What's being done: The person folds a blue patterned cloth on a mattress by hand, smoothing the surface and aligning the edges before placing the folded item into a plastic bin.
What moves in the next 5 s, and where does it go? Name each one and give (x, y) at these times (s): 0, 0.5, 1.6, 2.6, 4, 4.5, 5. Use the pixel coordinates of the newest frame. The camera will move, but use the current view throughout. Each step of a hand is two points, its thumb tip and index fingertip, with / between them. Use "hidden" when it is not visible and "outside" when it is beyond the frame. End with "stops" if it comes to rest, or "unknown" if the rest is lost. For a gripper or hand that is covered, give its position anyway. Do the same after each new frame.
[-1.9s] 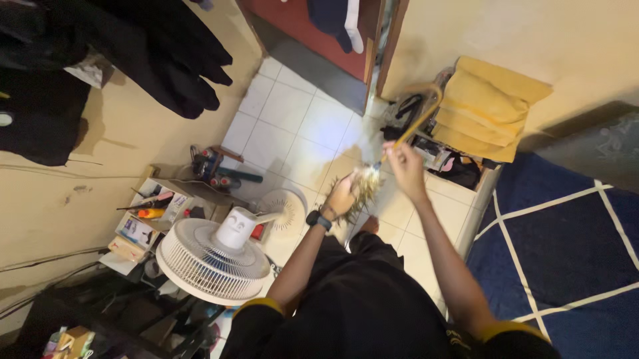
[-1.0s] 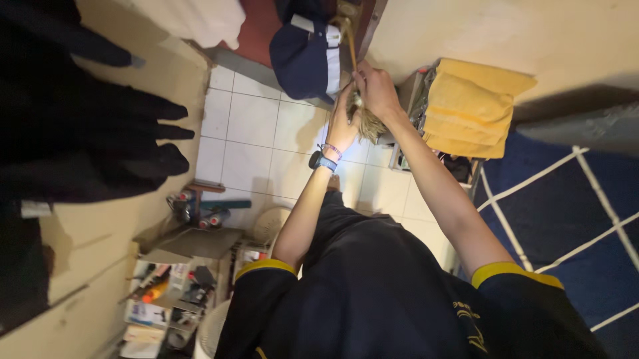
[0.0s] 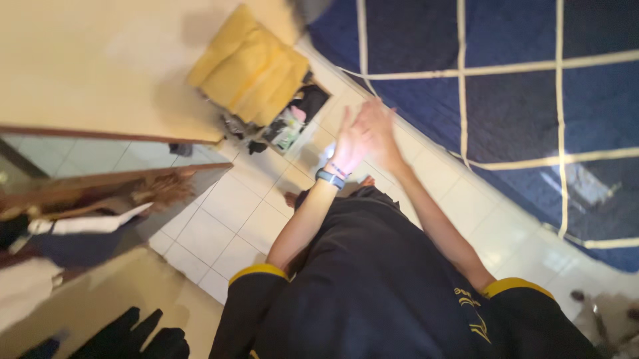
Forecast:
blue bed sheet with white grid lines: (499, 100) (499, 100) (499, 100) (519, 11) (495, 21) (488, 31) (462, 57)
left hand: (346, 112)/(370, 107) (338, 83)/(342, 99) (414, 17)/(417, 21) outside (456, 2)/outside (456, 2)/outside (427, 2)/outside
right hand: (362, 130)/(366, 105) (396, 87)/(393, 87) (431, 16)/(424, 17) outside unknown

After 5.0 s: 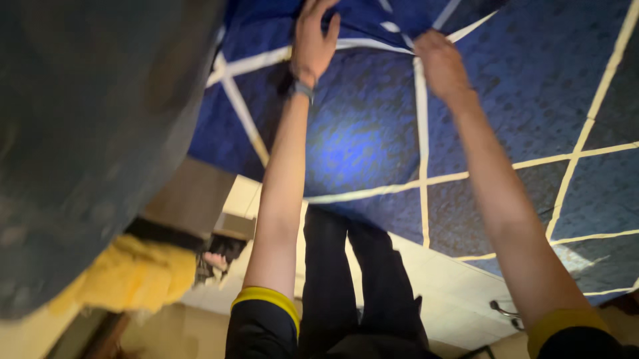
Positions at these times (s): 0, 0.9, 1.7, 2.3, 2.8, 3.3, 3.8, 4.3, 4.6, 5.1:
blue bed sheet with white grid lines: (429, 130) (355, 157) (499, 203) (474, 202) (466, 198) (457, 192) (464, 255) (487, 322) (507, 328) (517, 334)
left hand: (337, 17)/outside (228, 134)/(231, 134) (323, 184)/(318, 171) (331, 186)/(325, 176) (354, 119)/(349, 119) (341, 143)/(342, 135) (330, 210)/(332, 199) (365, 355)/(378, 333) (345, 317)/(335, 309) (374, 319)/(369, 311)
right hand: (422, 52)/(419, 50) (253, 146)/(220, 127) (419, 208)/(421, 206) (383, 150)/(388, 131) (381, 146)/(385, 135) (371, 150)/(371, 144) (340, 235)/(341, 230) (390, 255)/(388, 243) (428, 270)/(419, 258) (494, 320)/(486, 323)

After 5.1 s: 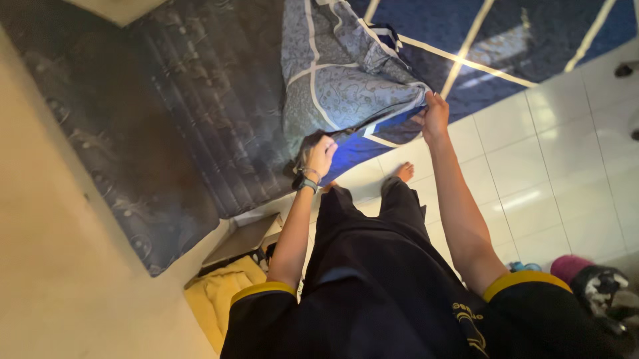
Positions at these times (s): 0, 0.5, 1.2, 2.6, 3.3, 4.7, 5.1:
blue bed sheet with white grid lines: (399, 70) (428, 71) (452, 24) outside outside outside outside
left hand: (335, 146)/(331, 145) (382, 87)/(384, 84) (400, 55)/(401, 51) (537, 50)/(536, 48) (484, 50)/(470, 53) outside outside
right hand: (429, 92)/(423, 97) (497, 84)/(489, 86) (510, 39)/(504, 46) (566, 34)/(557, 51) (507, 58)/(501, 56) outside unknown

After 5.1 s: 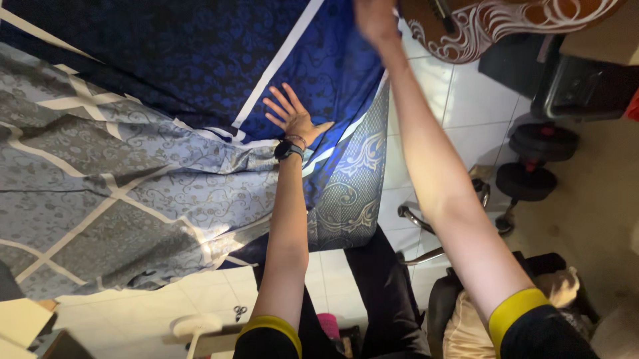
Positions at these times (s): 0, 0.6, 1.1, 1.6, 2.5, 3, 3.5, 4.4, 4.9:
blue bed sheet with white grid lines: (185, 135) (187, 179) (200, 212) (183, 234) (164, 241) (194, 311) outside (70, 343) outside
left hand: (334, 123)/(280, 85) (317, 139)/(304, 106) (182, 238)/(169, 232) outside/(1, 318) (320, 284)/(309, 267) outside outside outside outside

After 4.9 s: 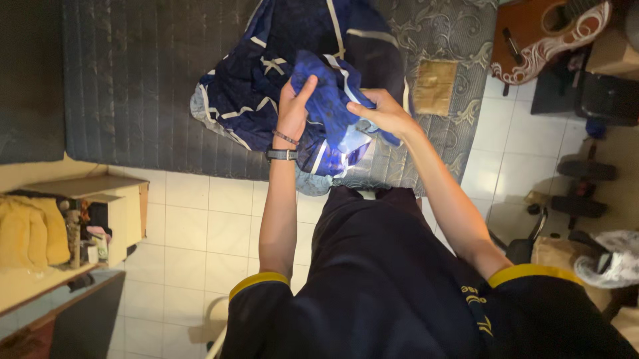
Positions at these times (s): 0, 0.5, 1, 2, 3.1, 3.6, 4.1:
blue bed sheet with white grid lines: (300, 85) (298, 95) (301, 98) (298, 94) (291, 109) (287, 106) (292, 102)
left hand: (309, 78)/(314, 72) (321, 100)/(313, 96) (348, 111)/(351, 102) (328, 65)/(323, 80) (358, 133)/(353, 112) (366, 111)/(359, 102) (402, 94)/(396, 84)
right hand: (353, 105)/(360, 97) (370, 86)/(368, 83) (378, 88)/(373, 71) (399, 72)/(402, 66) (399, 100)/(389, 96) (378, 87)/(381, 72) (363, 92)/(386, 67)

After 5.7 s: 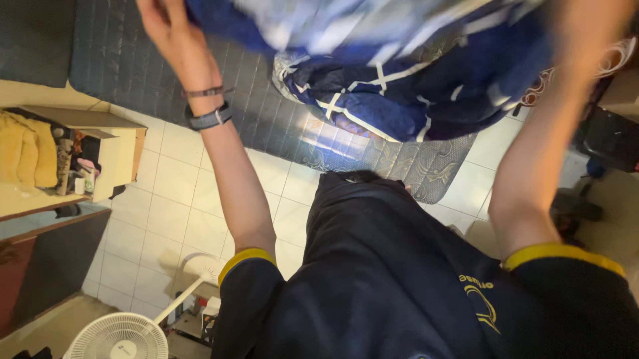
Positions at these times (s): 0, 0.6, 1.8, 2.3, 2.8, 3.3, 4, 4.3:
blue bed sheet with white grid lines: (389, 60) (374, 95) (326, 30) (389, 100) (441, 118) (429, 128) (436, 121) (426, 125)
left hand: outside (347, 129)/(346, 106) (186, 53)/(165, 31) (242, 82)/(221, 83) (371, 129)/(364, 127) (430, 158)/(427, 157) (455, 164)/(449, 161) (455, 160)/(447, 156)
right hand: (492, 32)/(512, 5) (355, 138)/(345, 113) (537, 69)/(559, 44) (394, 126)/(405, 103) (443, 189)/(442, 189) (468, 174)/(475, 167) unknown

